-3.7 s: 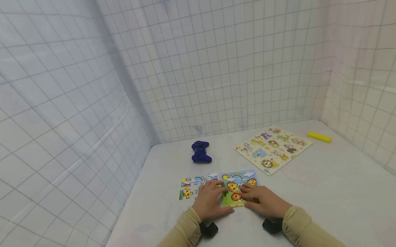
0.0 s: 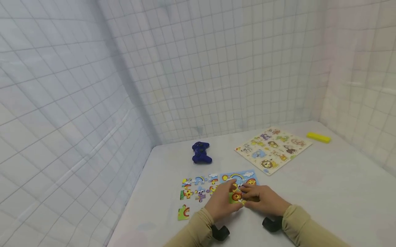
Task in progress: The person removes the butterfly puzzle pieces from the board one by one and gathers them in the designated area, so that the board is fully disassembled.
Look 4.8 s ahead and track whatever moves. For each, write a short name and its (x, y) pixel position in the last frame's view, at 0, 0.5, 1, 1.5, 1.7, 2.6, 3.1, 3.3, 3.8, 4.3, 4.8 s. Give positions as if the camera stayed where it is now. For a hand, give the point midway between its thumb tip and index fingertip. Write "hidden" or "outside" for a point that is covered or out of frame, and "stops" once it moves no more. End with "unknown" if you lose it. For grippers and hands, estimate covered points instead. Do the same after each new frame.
edge puzzle piece with purple butterfly tail: (240, 200) (242, 199) (243, 199) (244, 198) (241, 197) (200, 210) stops
left hand: (232, 193) (232, 189) (233, 191) (231, 187) (226, 188) (192, 214) (216, 200) (237, 196) (244, 192) (246, 191) unknown
right hand: (236, 200) (241, 196) (242, 196) (242, 194) (242, 194) (242, 195) (243, 195) (244, 194) (249, 190) (252, 189) unknown

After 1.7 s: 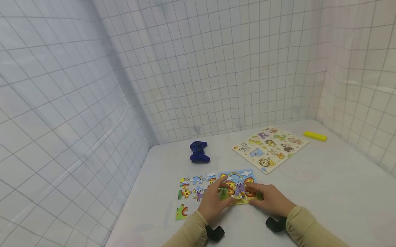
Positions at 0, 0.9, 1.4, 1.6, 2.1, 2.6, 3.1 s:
edge puzzle piece with purple butterfly tail: (239, 196) (198, 209) stops
left hand: (224, 187) (190, 213) (214, 199) (235, 195) (242, 191) (243, 190) unknown
right hand: (240, 193) (240, 194) (240, 194) (242, 193) (246, 189) (249, 188) unknown

